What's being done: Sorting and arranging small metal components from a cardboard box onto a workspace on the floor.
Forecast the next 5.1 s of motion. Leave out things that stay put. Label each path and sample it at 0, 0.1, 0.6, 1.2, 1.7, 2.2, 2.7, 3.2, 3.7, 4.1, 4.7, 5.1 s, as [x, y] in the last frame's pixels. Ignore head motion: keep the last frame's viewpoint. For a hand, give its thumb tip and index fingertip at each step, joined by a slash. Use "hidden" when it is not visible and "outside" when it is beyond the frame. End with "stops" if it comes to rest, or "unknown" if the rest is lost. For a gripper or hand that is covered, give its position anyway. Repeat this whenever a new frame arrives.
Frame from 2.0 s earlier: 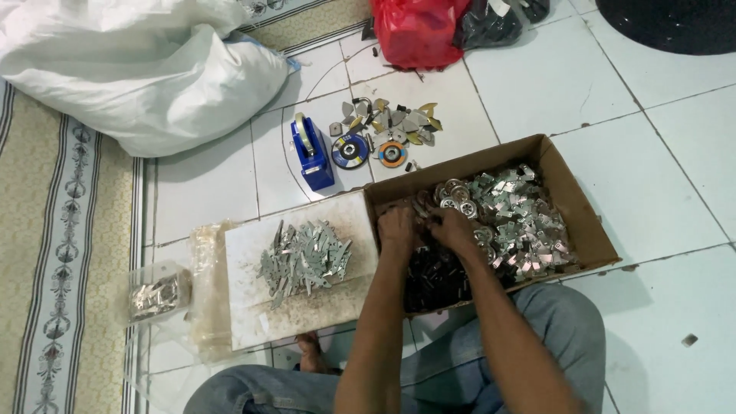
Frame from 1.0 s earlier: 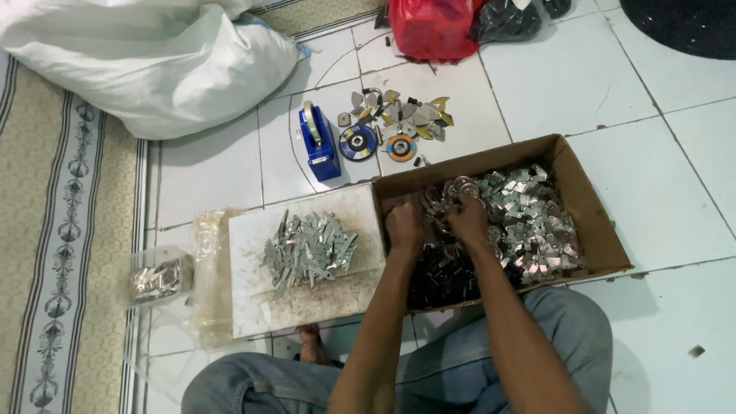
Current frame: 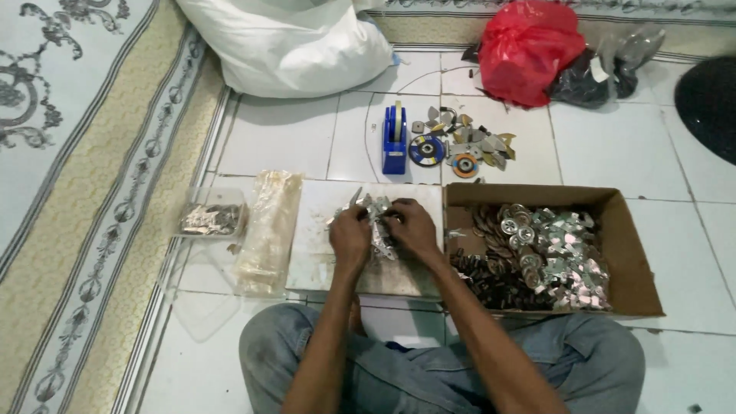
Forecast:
small bunch of flat metal strips: hidden hidden hidden hidden hidden hidden hidden hidden hidden [509, 216] [451, 211] hidden
left hand: [366, 221]/[369, 213] [358, 223]/[362, 214] [478, 227]/[488, 219] [476, 225]/[485, 211] [458, 238]/[458, 240] [462, 247]/[456, 244] [470, 228]/[469, 231] [484, 228]/[482, 225] [496, 211]/[498, 209] [488, 204]/[486, 202] [387, 222]/[380, 211] [474, 228]/[483, 213]
right hand: [389, 220]/[387, 214] [384, 220]/[381, 216] [538, 232]/[539, 230] [471, 231]/[473, 214] [490, 252]/[494, 235] [487, 254]/[492, 262] [476, 266]/[475, 263] [493, 257]/[492, 256] [500, 249]/[499, 243] [515, 219]/[514, 219] [455, 212]/[451, 205] [479, 259]/[484, 257]

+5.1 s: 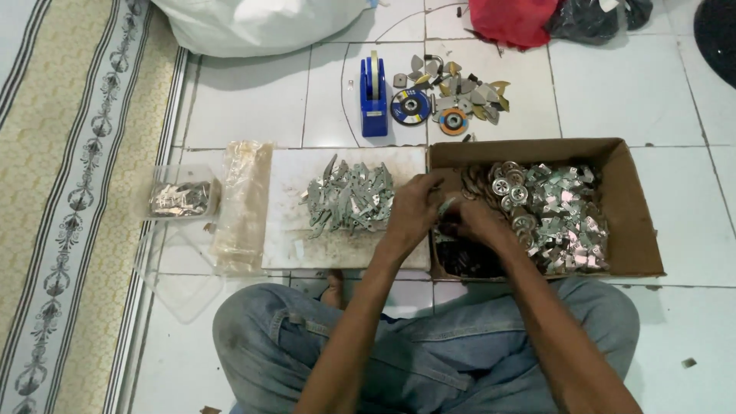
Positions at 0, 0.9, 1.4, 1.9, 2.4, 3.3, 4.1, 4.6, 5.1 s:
left hand: [433, 196]/[442, 179] [446, 214]/[444, 216] [442, 207]/[442, 215] [445, 209]/[446, 218] [443, 212]/[445, 217] [459, 196]/[456, 181] [460, 202]/[454, 179] [459, 199]/[453, 178] [461, 193]/[456, 182]
right hand: [451, 223]/[457, 220] [466, 195]/[458, 195] [455, 205]/[453, 201] [473, 218]/[479, 214] [482, 214]/[482, 191] [434, 235]/[446, 218] [430, 228]/[435, 209] [430, 237]/[432, 218] [440, 227]/[441, 210]

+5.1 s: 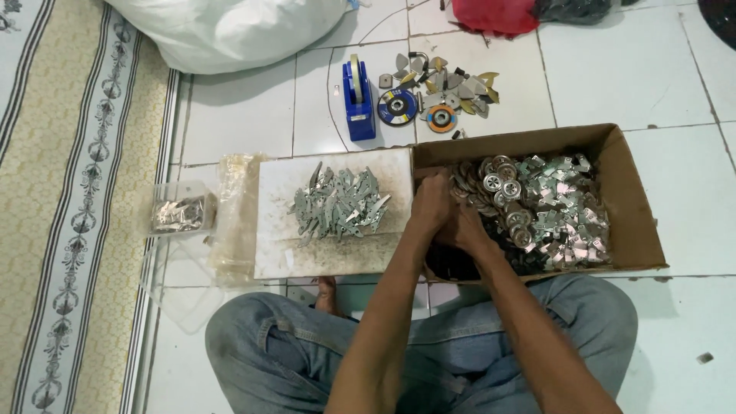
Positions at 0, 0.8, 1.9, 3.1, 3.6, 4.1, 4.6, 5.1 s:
left hand: [449, 191]/[444, 180] [448, 186]/[454, 175] [323, 217]/[317, 202] [442, 210]/[440, 222] [444, 211]/[444, 228] [450, 217]/[442, 236] [461, 204]/[456, 221] [444, 218]/[442, 235]
right hand: [433, 225]/[434, 208] [466, 184]/[468, 177] [406, 206]/[407, 198] [465, 228]/[468, 221] [464, 239]/[469, 235] [459, 242]/[461, 230] [472, 245]/[465, 234] [467, 187]/[465, 173]

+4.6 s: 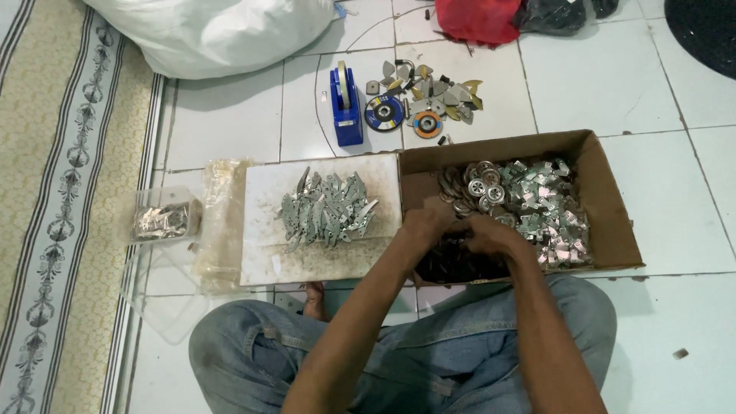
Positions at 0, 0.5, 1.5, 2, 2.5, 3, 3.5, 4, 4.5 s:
flat metal strip: hidden hidden hidden hidden [469, 179] [400, 217] [349, 232] hidden hidden
left hand: [451, 207]/[447, 223] [435, 220]/[433, 236] [435, 222]/[437, 233] [436, 223]/[437, 231] [438, 216]/[444, 202] [380, 229]/[372, 223] [302, 244]/[286, 230] [317, 241]/[281, 231] [308, 242]/[270, 234]
right hand: [462, 247]/[455, 236] [457, 190]/[455, 177] [473, 178]/[476, 174] [468, 202]/[464, 194] [472, 196]/[475, 188] [404, 227]/[407, 222] [347, 240]/[347, 227] [325, 244]/[341, 211] [335, 238]/[345, 208]

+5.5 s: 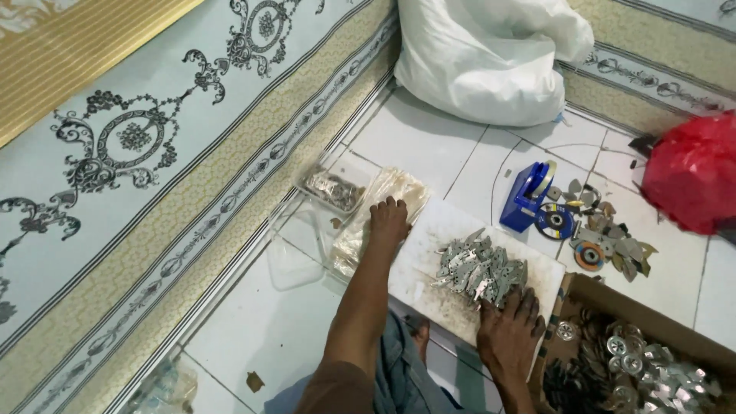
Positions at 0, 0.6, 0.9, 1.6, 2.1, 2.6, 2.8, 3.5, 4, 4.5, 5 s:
clear plastic bag: hidden [373, 202] [392, 181] [513, 292] [492, 320] [499, 313] [497, 306] [460, 305] [472, 311] [455, 298] [456, 295]
left hand: [407, 221]/[396, 205] [381, 208]/[380, 201] [383, 198]/[382, 184] [505, 300]/[524, 295] [519, 357]/[524, 342] [473, 282]/[461, 269] [467, 275]/[453, 269] [464, 309]/[462, 279] [479, 292]/[472, 281] [458, 302]/[452, 290] [446, 287]/[453, 282]
right hand: [485, 301]/[520, 287] [487, 301]/[524, 286] [487, 298]/[530, 285] [561, 351]/[537, 327] [540, 357]/[540, 346] [564, 349]/[556, 338] [552, 334]/[547, 331] [468, 312]/[469, 300] [478, 312]/[477, 309] [468, 299]/[455, 291] [471, 292]/[463, 288]

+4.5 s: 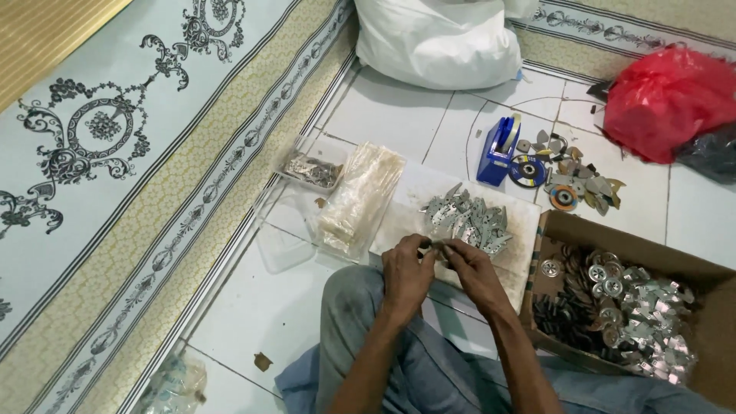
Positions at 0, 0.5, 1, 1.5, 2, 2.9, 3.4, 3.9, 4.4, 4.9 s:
clear plastic bag: [435, 248] [435, 246] [429, 227] [444, 229] [455, 221] [467, 216] [465, 219] [462, 223] [453, 224] [452, 221]
handful of flat metal strips: hidden hidden hidden [479, 232] [487, 234] [543, 219] [497, 195] [481, 194] [444, 236] [446, 234]
left hand: [437, 250]/[430, 242] [425, 239]/[430, 234] [424, 237]/[419, 220] [430, 218]/[430, 216] [438, 206]/[437, 206] [464, 189]/[470, 186] [462, 193]/[470, 189] [463, 193]/[475, 187] [440, 187]/[446, 181] [443, 180]/[448, 176]
right hand: [446, 248]/[435, 244] [448, 241]/[441, 240] [445, 233]/[443, 230] [483, 222]/[476, 220] [472, 244]/[491, 231] [543, 213]/[550, 207] [503, 202]/[494, 189] [490, 201]/[478, 190] [487, 231]/[492, 221] [469, 242]/[480, 230]

